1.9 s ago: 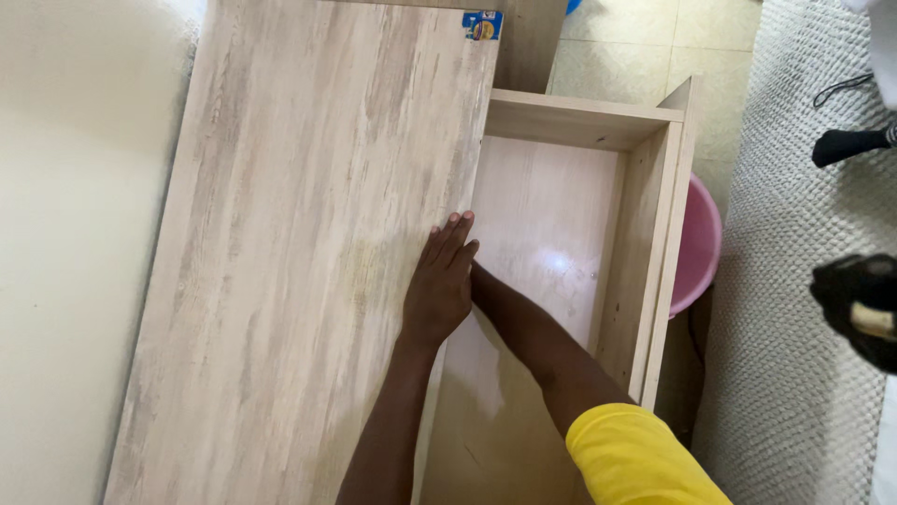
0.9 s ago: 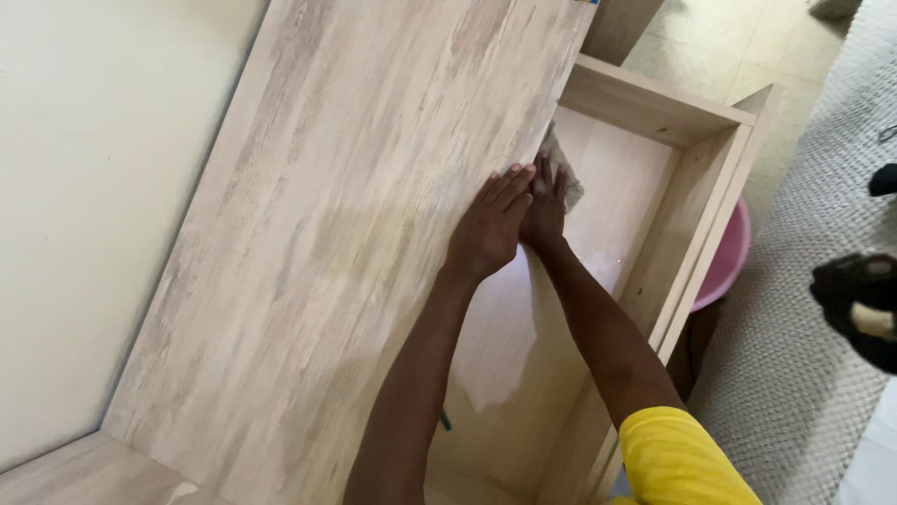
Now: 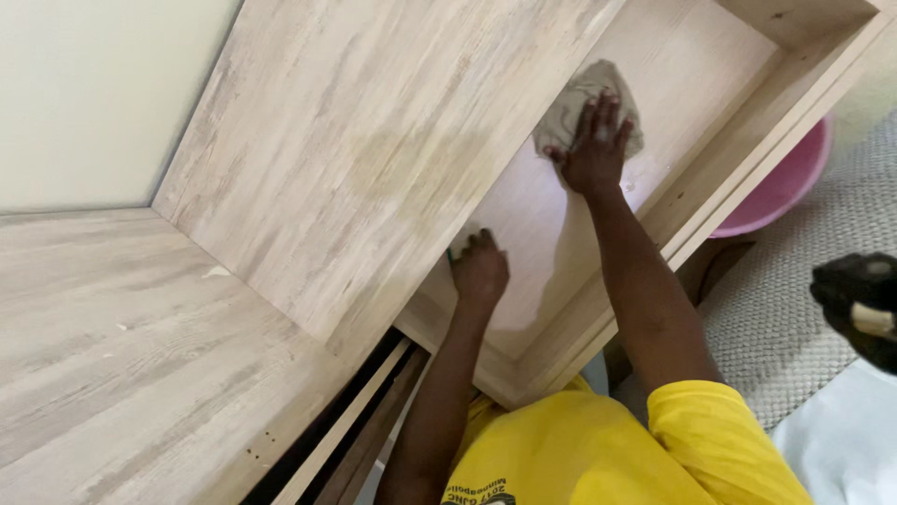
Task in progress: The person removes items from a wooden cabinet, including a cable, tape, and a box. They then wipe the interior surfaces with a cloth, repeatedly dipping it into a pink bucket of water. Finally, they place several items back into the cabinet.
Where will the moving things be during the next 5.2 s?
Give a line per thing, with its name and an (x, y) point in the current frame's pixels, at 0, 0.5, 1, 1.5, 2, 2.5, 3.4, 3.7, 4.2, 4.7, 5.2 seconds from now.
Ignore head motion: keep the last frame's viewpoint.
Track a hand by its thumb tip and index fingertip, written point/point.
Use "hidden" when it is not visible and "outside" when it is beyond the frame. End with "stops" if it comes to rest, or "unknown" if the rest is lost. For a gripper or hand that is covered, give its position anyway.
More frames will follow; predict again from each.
beige cleaning cloth: (589, 115) (583, 154) (573, 170) (573, 170) (573, 170) (573, 170) (573, 170) (573, 170) (658, 140) (647, 171) (705, 96)
green disposable razor: (453, 255) (489, 250) (539, 242) (557, 257) (627, 266) (809, 295) hidden hidden hidden hidden hidden
left hand: (506, 249)/(486, 236) (458, 245)/(443, 231) (532, 244)/(532, 236) (540, 249)/(548, 235) (596, 246)/(608, 232) (775, 254)/(763, 227) (566, 224)/(562, 205) (546, 243)/(536, 229) (617, 157)/(628, 139) (608, 187)/(617, 162) (728, 150)/(741, 92)
right hand: (545, 152)/(591, 104) (528, 178)/(583, 144) (516, 242)/(505, 244) (569, 233)/(576, 236) outside (706, 296)/(707, 293) outside (803, 319)/(782, 281) (603, 140)/(662, 118) (599, 196)/(619, 178) (770, 140)/(807, 100)

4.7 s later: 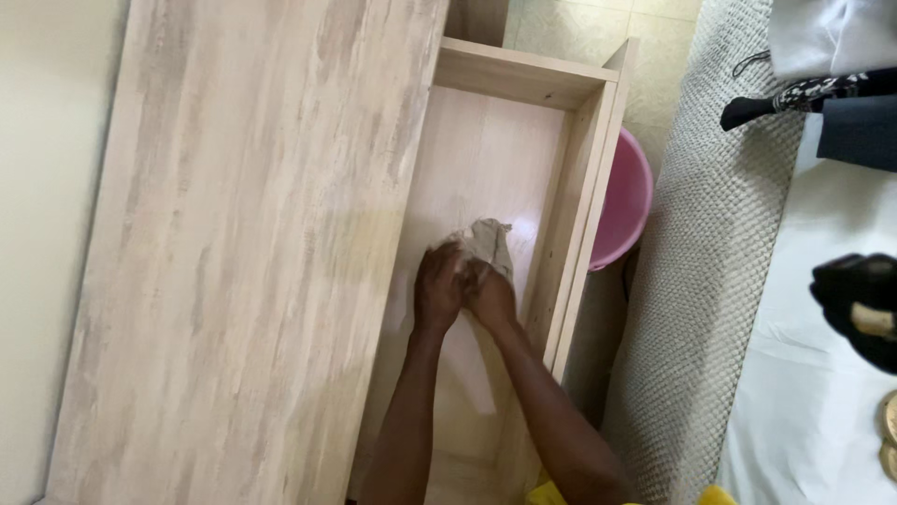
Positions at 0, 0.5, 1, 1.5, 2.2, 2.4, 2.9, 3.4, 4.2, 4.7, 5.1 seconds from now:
beige cleaning cloth: (484, 250) (503, 168) (503, 245) (524, 138) (481, 287) (494, 188) (480, 353) (513, 272) (395, 352) (428, 142) (452, 102)
left hand: (465, 271)/(463, 248) (548, 194)/(532, 150) (535, 280)/(541, 244) (556, 182)/(561, 146) (506, 316)/(501, 270) (522, 200)/(516, 168) (490, 394)/(506, 366) (527, 304)/(526, 266) (418, 340)/(369, 338) (442, 143)/(402, 122) (484, 99)/(440, 76)
right hand: (465, 278)/(476, 254) (555, 193)/(564, 154) (573, 170)/(573, 147) (579, 162)/(584, 133) (562, 253)/(573, 209) (567, 256)/(576, 211) (559, 262)/(558, 226) (558, 275)/(559, 237) (554, 271)/(556, 242) (550, 262)/(564, 222) (533, 261)/(586, 201)

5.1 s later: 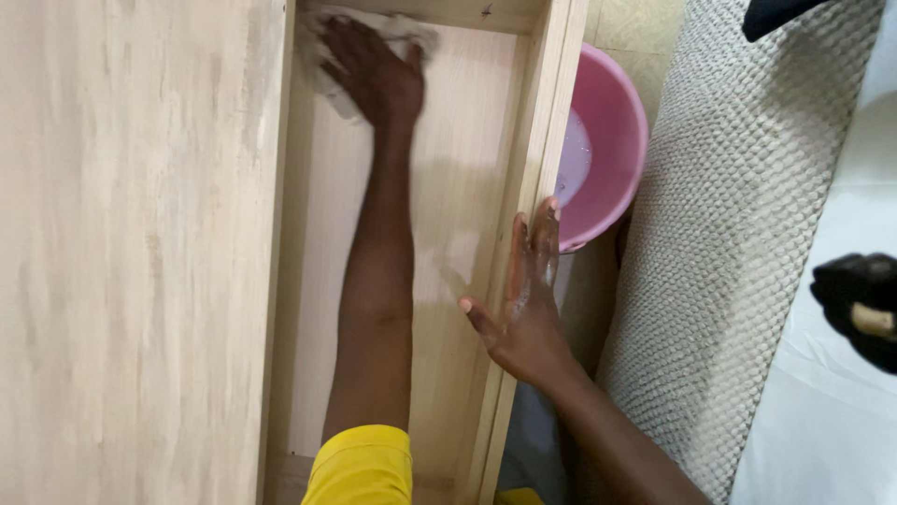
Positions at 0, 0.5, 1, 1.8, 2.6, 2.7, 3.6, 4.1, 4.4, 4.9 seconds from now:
beige cleaning cloth: (367, 59) (438, 77) (478, 77) (300, 316) (348, 363) (308, 389) (455, 444) (293, 381) (454, 372) (302, 359)
left hand: (417, 48)/(352, 21) (465, 97)/(439, 46) (508, 106)/(496, 64) (318, 327)/(265, 320) (386, 368)/(335, 335) (298, 383)/(299, 366) (444, 440)/(442, 439) (321, 380)/(266, 388) (454, 406)/(473, 374) (316, 387)/(262, 378)
right hand: (459, 299)/(526, 215) (475, 295)/(526, 218) (475, 295)/(523, 217) (468, 320)/(514, 243) (484, 287)/(525, 221) (485, 288)/(524, 226) (478, 307)/(521, 228) (475, 301)/(522, 227) (483, 304)/(523, 229) (477, 306)/(517, 237)

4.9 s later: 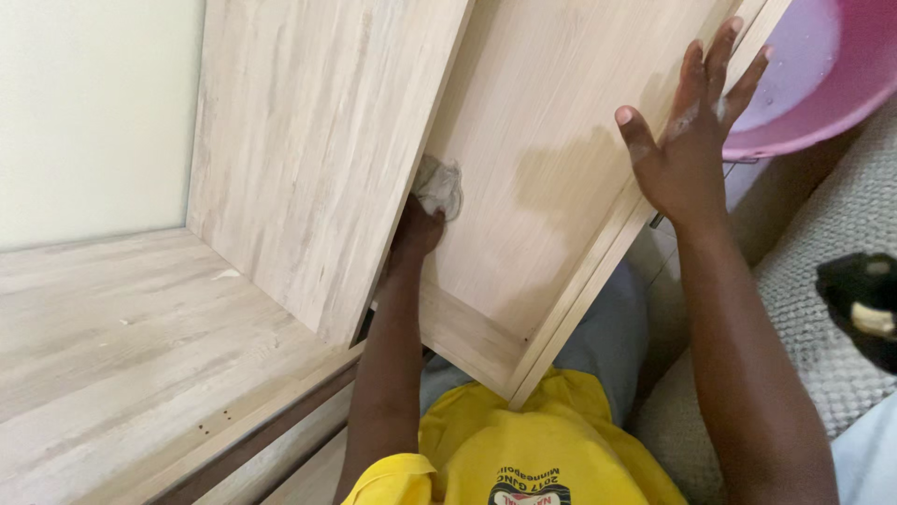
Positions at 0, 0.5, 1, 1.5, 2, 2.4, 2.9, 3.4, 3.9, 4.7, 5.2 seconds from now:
beige cleaning cloth: (436, 188) (447, 228) (523, 205) (537, 306) (562, 243) (604, 151) (545, 52) (612, 138) (729, 60) (749, 29) outside
left hand: (439, 213)/(402, 192) (467, 251)/(421, 235) (534, 266)/(522, 180) (520, 327)/(529, 317) (582, 217)/(565, 223) (614, 197)/(629, 152) (551, 66)/(517, 14) (602, 138)/(617, 118) (703, 87)/(732, 21) (715, 62)/outside outside
right hand: (626, 123)/(699, 52) (618, 116)/(707, 48) (611, 116)/(704, 39) (613, 120)/(700, 54) (618, 119)/(700, 50) (637, 109)/(701, 44) (645, 94)/(722, 23) (695, 62)/(757, 15) (786, 60)/(765, 34) (811, 58)/(768, 35) (830, 74)/(786, 54)

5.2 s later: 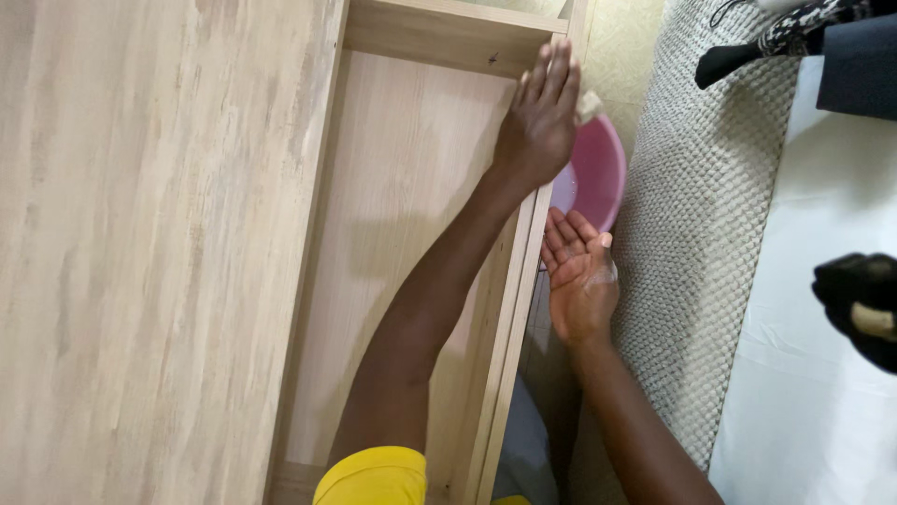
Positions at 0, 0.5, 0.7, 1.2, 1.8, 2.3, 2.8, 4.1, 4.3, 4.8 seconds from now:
beige cleaning cloth: (577, 104) (549, 263) (515, 383) outside (369, 472) (360, 404) (450, 446) (409, 403) (407, 389) (384, 368)
left hand: (561, 102)/(572, 55) (532, 290)/(531, 245) (516, 406)/(504, 361) outside (377, 495)/(376, 483) (397, 418)/(383, 408) (458, 461)/(453, 445) (380, 414)/(381, 395) (373, 408)/(343, 373) (366, 402)/(355, 376)
right hand: (609, 233)/(570, 211) (607, 228)/(565, 211) (599, 226)/(562, 205) (567, 204)/(534, 178) (568, 198)/(547, 179) (566, 202)/(546, 177) (567, 207)/(546, 188) (425, 405)/(414, 351) (437, 381)/(426, 317) (430, 384)/(419, 338)

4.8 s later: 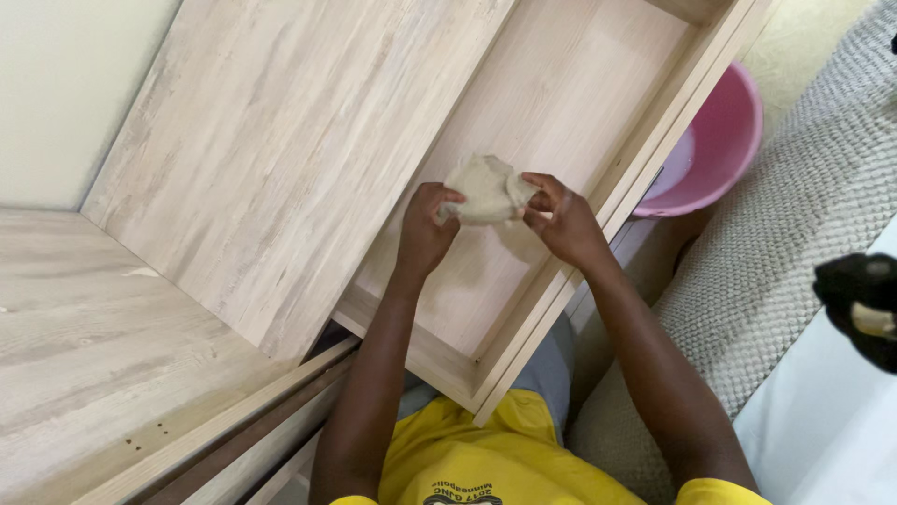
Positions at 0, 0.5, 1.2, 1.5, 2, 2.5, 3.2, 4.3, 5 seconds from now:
beige cleaning cloth: (485, 192) (489, 207) (407, 209) (451, 178) (534, 120) (473, 72) (530, 57) (628, 73) (596, 69)
left hand: (455, 220)/(457, 193) (526, 201)/(504, 168) (440, 221)/(387, 210) (435, 169)/(386, 168) (565, 165)/(547, 115) (490, 91)/(451, 64) (550, 96)/(533, 47) (620, 112)/(636, 105) (608, 106)/(616, 63)
right hand: (520, 215)/(525, 177) (525, 210)/(534, 177) (557, 186)/(566, 162) (599, 163)/(691, 110) (590, 164)/(667, 128) (592, 156)/(669, 123) (598, 154)/(673, 108) (617, 145)/(661, 114) (619, 152)/(662, 119)

